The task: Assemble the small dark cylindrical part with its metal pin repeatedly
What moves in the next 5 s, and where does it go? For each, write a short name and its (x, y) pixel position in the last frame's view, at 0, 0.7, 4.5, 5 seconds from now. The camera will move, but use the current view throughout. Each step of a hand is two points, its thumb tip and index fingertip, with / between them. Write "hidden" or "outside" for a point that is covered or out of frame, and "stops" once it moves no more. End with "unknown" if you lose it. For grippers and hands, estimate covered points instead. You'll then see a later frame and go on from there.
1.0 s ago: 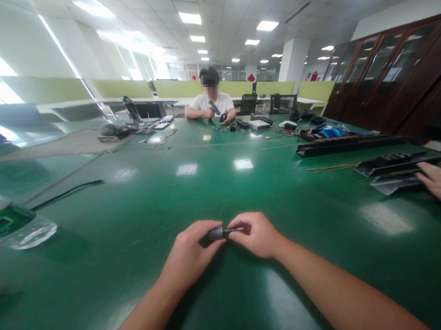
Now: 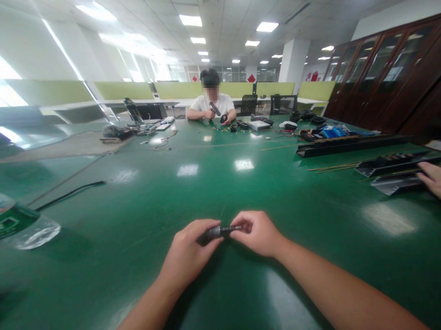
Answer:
right hand: (232, 235)/(231, 230) (234, 233)/(232, 228) (226, 249)/(227, 245) (226, 249)/(227, 244)

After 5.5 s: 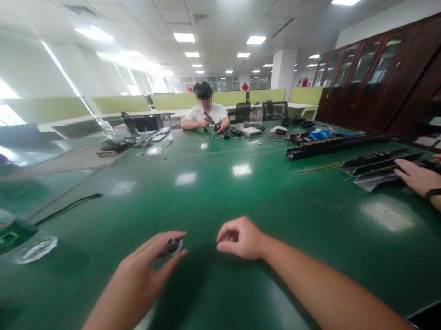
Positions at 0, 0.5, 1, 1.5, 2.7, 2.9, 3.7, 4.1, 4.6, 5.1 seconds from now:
dark cylindrical part with metal pin: (174, 246) (211, 236) (208, 230) (209, 233) (210, 238) (210, 238) (210, 238) (209, 237) (206, 235) (204, 233)
left hand: (183, 255)/(182, 236) (211, 238)/(215, 228) (215, 236)/(215, 226) (214, 238)/(211, 223) (217, 241)/(215, 232) (217, 241)/(215, 231) (217, 241)/(216, 231) (214, 240)/(215, 230) (213, 238)/(212, 229) (210, 237)/(209, 227)
right hand: (216, 249)/(218, 244) (225, 238)/(223, 233) (225, 239)/(223, 233) (225, 240)/(223, 234) (222, 243)/(217, 231) (223, 239)/(216, 236) (222, 239)/(219, 237) (221, 240)/(220, 237) (221, 237)/(221, 233) (222, 235)/(222, 232)

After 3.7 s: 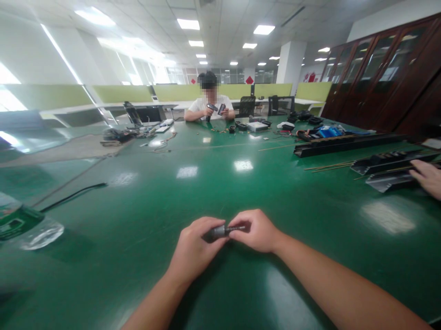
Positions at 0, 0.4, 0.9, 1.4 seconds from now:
left hand: (226, 236)/(225, 226) (223, 234)/(223, 225) (222, 233)/(221, 223) (218, 231)/(218, 221)

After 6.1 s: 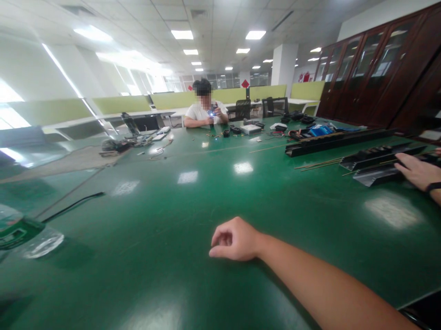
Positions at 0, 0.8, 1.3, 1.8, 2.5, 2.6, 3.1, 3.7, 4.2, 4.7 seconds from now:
dark cylindrical part with metal pin: hidden (207, 228) (204, 230) (207, 233) stops
right hand: (209, 258)/(212, 250) (220, 239)/(214, 221) (222, 239)/(216, 223) (220, 240)/(215, 227) (219, 238)/(216, 236) stops

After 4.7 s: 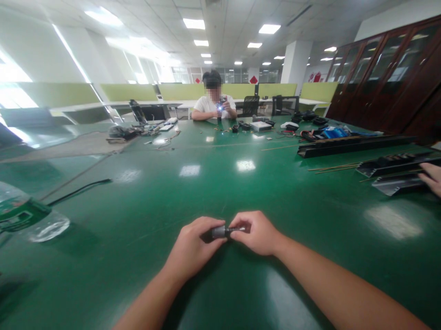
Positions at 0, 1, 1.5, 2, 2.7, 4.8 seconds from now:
dark cylindrical part with metal pin: (218, 232) (217, 232) (214, 230) (213, 228) (200, 220) hidden
small black ring: (228, 232) (229, 231) (231, 227) (231, 226) (235, 220) (227, 248)
left hand: (223, 237)/(225, 226) (222, 235)/(223, 225) (219, 234)/(221, 224) (218, 233)/(219, 221) (207, 225)/(203, 215) (209, 281)/(212, 269)
right hand: (232, 235)/(229, 233) (232, 236)/(231, 232) (232, 232)/(232, 230) (233, 232)/(232, 229) (234, 227)/(235, 224) (226, 255)/(230, 253)

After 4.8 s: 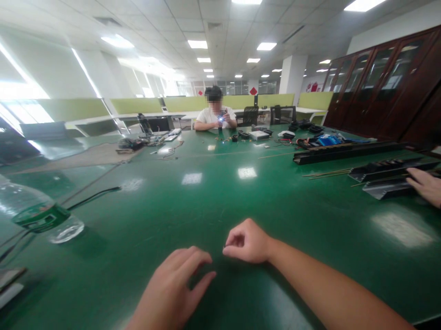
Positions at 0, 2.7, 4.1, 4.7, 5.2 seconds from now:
dark cylindrical part with metal pin: hidden (178, 240) (215, 231) stops
left hand: (207, 276)/(210, 265) (183, 249)/(180, 228) (218, 235)/(217, 225) (220, 236)/(224, 228) (220, 238)/(223, 230)
right hand: (223, 254)/(227, 253) (222, 252)/(223, 247) (230, 239)/(225, 220) (229, 241)/(223, 232) (229, 239)/(225, 233)

